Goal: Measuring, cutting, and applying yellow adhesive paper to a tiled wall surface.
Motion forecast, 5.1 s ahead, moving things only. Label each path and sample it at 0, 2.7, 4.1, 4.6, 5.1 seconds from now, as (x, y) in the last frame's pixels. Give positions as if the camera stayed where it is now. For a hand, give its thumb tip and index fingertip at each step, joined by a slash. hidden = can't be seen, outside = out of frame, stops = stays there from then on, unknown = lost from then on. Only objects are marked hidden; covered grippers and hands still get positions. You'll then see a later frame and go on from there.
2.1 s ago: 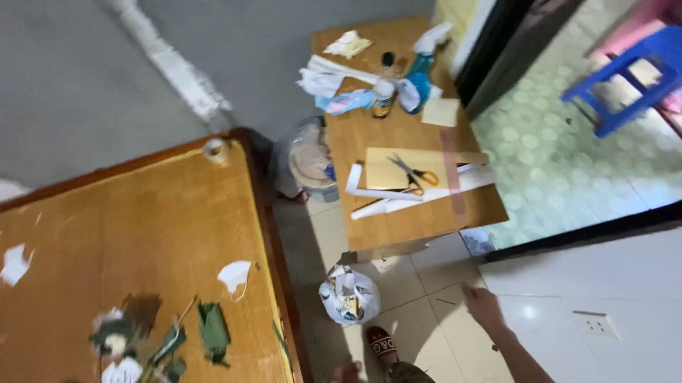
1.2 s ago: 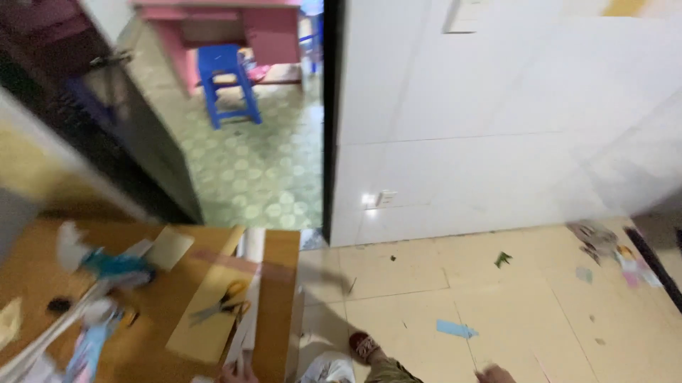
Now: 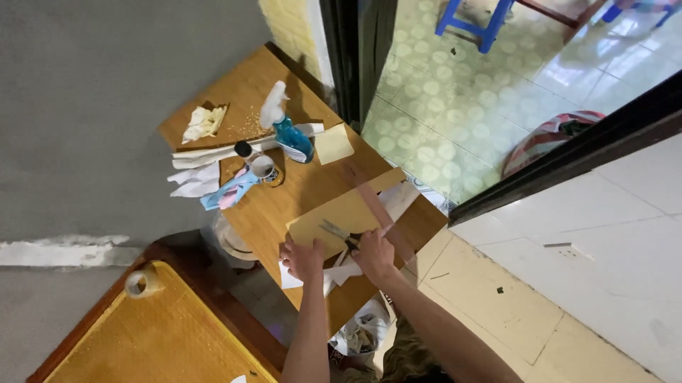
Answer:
yellow adhesive paper with grid backing: (339, 216) outside outside outside outside
pink transparent ruler: (378, 211) outside (306, 317) (298, 300) (406, 319)
orange-handled scissors: (350, 239) outside outside outside outside
left hand: (319, 241)/(291, 241) outside outside outside outside
right hand: (360, 256)/(373, 240) outside outside outside/(371, 382) outside

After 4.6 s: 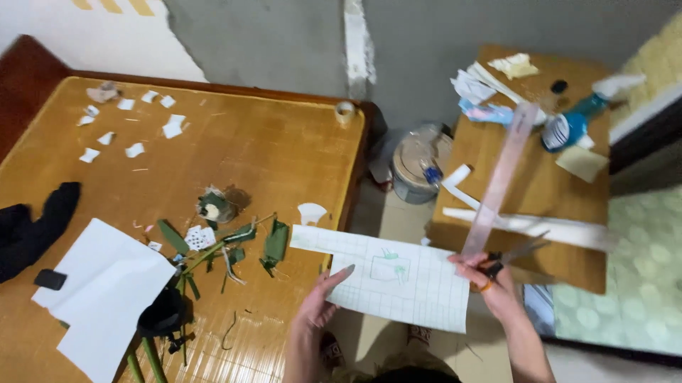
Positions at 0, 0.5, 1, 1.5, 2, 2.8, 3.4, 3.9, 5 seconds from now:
yellow adhesive paper with grid backing: (392, 280) (421, 327) (456, 376) (484, 374) (494, 351) (527, 375) outside outside outside
pink transparent ruler: (500, 181) (576, 255) outside outside (517, 378) outside outside outside outside
orange-handled scissors: (501, 261) (550, 353) outside outside outside outside outside outside outside
left hand: (340, 269)/(351, 271) (380, 326)/(381, 303) (420, 365)/(424, 350) (423, 382)/(430, 353) (419, 360)/(431, 334) (440, 379)/(454, 357) outside/(469, 381) outside outside
right hand: (460, 268)/(472, 268) (495, 339)/(505, 346) outside outside outside outside outside outside outside

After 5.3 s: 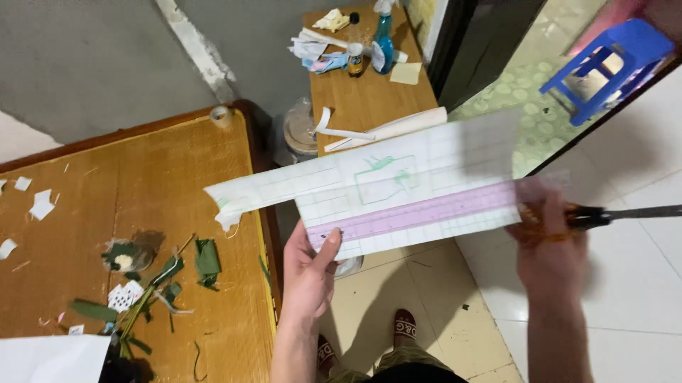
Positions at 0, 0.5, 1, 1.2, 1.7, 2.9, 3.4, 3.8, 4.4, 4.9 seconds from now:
yellow adhesive paper with grid backing: (394, 183) (401, 191) (404, 181) (403, 180) (410, 174) (361, 110) stops
pink transparent ruler: (437, 210) (445, 212) (451, 202) (451, 200) (465, 194) (416, 135) (421, 135) stops
orange-handled scissors: (599, 216) (536, 231) (544, 220) (545, 218) (562, 216) (397, 257) stops
left hand: (341, 235)/(339, 210) (350, 236)/(346, 215) (352, 232)/(346, 211) (352, 230)/(346, 208) (357, 227)/(359, 216) (314, 178)/(311, 168) (314, 183)/(309, 180) (317, 185)/(311, 181) (317, 185)/(312, 173) (317, 184)/(314, 168)
right hand: (551, 194)/(541, 195) (476, 206)/(476, 210) (474, 196)/(480, 208) (476, 195)/(488, 206) (490, 186)/(503, 211) (381, 283)/(401, 307) (374, 280)/(402, 318) stops

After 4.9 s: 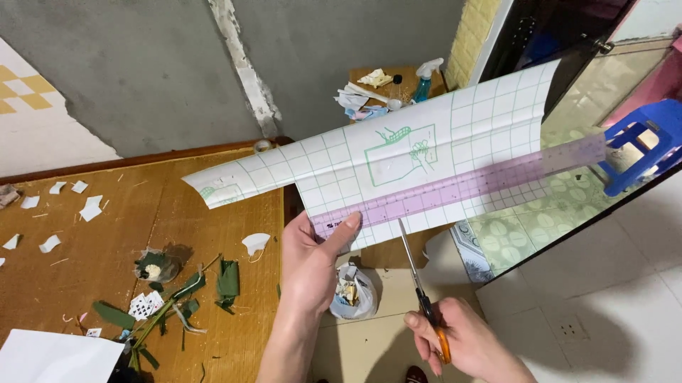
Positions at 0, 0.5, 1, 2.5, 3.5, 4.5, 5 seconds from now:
yellow adhesive paper with grid backing: (407, 162) (407, 162) (406, 159) (392, 159) (381, 216) (539, 273) outside
pink transparent ruler: (458, 187) (461, 187) (461, 185) (453, 181) (434, 236) (553, 306) outside
orange-handled scissors: (421, 293) (422, 293) (422, 293) (437, 304) (615, 240) outside outside
left hand: (359, 218)/(357, 204) (361, 218)/(359, 206) (359, 217)/(357, 201) (349, 219)/(345, 201) (341, 260)/(342, 242) unknown
right hand: (401, 316)/(425, 360) (403, 315)/(425, 360) (402, 316)/(421, 359) (428, 339)/(436, 364) (549, 240)/(539, 228) outside outside

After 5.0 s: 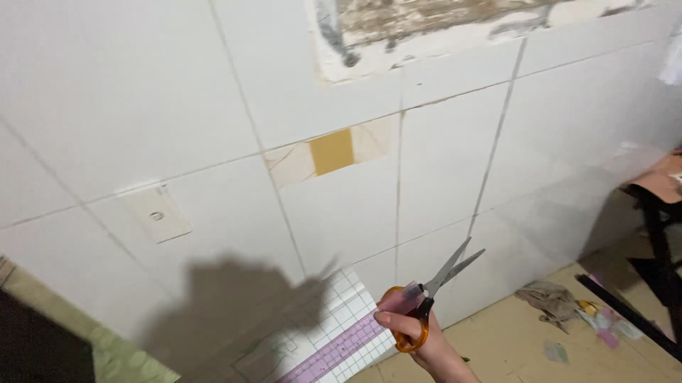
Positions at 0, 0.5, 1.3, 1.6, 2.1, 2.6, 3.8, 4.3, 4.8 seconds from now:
yellow adhesive paper with grid backing: (298, 340) (251, 369) outside outside outside outside hidden hidden hidden
pink transparent ruler: (343, 345) (291, 364) outside outside outside outside hidden hidden hidden
orange-handled scissors: (428, 290) (403, 279) (317, 326) (293, 339) outside outside outside outside outside
right hand: (375, 316)/(378, 319) (365, 311)/(362, 308) unknown

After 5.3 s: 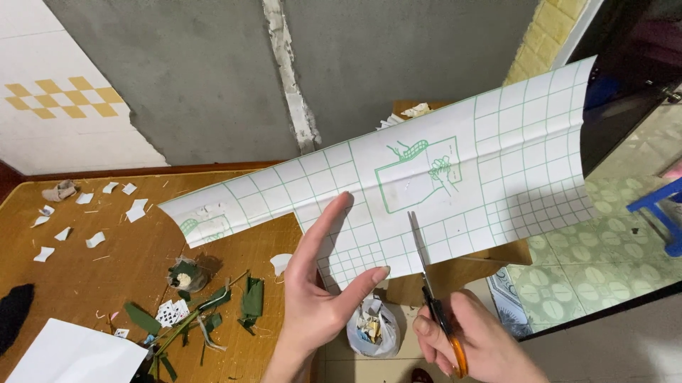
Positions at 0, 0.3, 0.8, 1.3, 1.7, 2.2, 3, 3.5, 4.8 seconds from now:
yellow adhesive paper with grid backing: (421, 186) (421, 188) (424, 189) (429, 190) (430, 193) (435, 195) (431, 195) stops
left hand: (383, 269)/(341, 199) (383, 271)/(341, 200) (384, 273)/(342, 201) (390, 275)/(347, 204) (392, 278)/(349, 205) (394, 282)/(350, 207) (391, 280)/(349, 207) stops
right hand: (416, 320)/(425, 334) (416, 318)/(425, 334) (415, 320)/(426, 343) (412, 322)/(434, 351) (413, 324)/(438, 359) (415, 325)/(435, 354) (411, 320)/(438, 358) (418, 312)/(432, 332) (412, 307)/(439, 342)

